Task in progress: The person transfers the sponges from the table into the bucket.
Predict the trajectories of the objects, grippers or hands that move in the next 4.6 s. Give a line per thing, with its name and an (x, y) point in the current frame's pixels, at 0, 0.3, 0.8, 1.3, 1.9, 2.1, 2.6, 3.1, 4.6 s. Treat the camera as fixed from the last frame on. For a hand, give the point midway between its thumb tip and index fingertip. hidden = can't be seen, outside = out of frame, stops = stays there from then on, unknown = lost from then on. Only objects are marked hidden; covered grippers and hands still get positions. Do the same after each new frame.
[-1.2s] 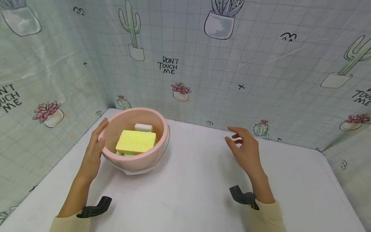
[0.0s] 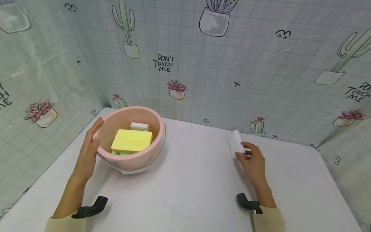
white rectangular sponge: (236, 144) (236, 145) (229, 142) (221, 140) (208, 136) (204, 136) (195, 132) (173, 123) (125, 135)
right hand: (239, 149) (241, 150) (240, 147) (231, 143) (221, 136) (218, 135) (209, 129) (188, 120) (135, 129)

